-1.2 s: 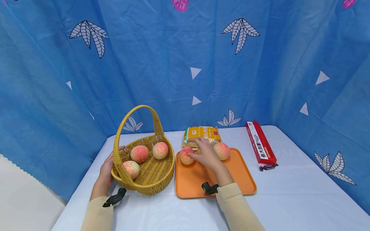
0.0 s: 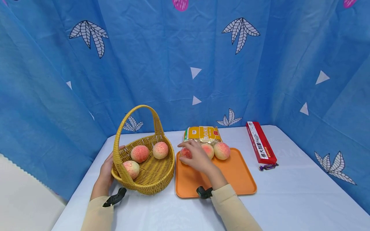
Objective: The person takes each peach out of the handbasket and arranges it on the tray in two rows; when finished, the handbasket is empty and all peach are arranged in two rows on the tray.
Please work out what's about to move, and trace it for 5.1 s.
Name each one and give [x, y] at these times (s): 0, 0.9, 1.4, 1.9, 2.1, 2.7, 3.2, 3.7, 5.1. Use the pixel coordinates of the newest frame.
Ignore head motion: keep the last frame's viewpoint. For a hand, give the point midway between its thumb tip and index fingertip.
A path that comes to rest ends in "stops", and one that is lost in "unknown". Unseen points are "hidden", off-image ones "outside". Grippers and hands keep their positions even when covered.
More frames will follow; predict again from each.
right hand: [178, 154] [172, 157] [168, 159] [165, 159] [163, 158] [159, 159] [158, 158] [156, 157] [155, 153]

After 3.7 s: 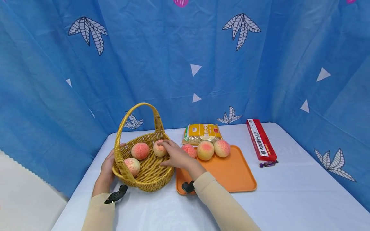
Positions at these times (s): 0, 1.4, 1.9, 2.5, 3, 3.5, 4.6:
right hand: [157, 155] [155, 151] [154, 151] [155, 153] [154, 153] [154, 149] [157, 147]

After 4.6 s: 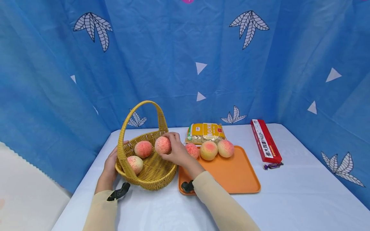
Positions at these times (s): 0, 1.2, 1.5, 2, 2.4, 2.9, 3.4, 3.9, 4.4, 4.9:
pink and yellow peach: [163, 146] [165, 149] [166, 150] [168, 152] [170, 154] [174, 155] [176, 155] [180, 156] [181, 158] [184, 158]
right hand: [160, 145] [161, 149] [161, 151] [163, 153] [166, 154] [171, 155] [174, 156] [178, 157] [179, 157] [182, 158]

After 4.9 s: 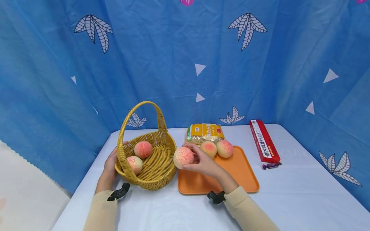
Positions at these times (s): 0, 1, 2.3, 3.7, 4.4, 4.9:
pink and yellow peach: [183, 158] [186, 162] [186, 168] [186, 172] stops
right hand: [182, 158] [184, 161] [183, 169] [186, 171] stops

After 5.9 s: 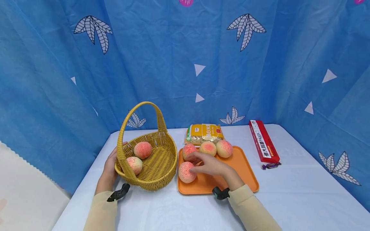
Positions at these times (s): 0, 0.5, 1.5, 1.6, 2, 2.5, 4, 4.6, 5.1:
right hand: [187, 166] [187, 161] [178, 157] [177, 157] [173, 159] [168, 161] [149, 168] [143, 171] [139, 170]

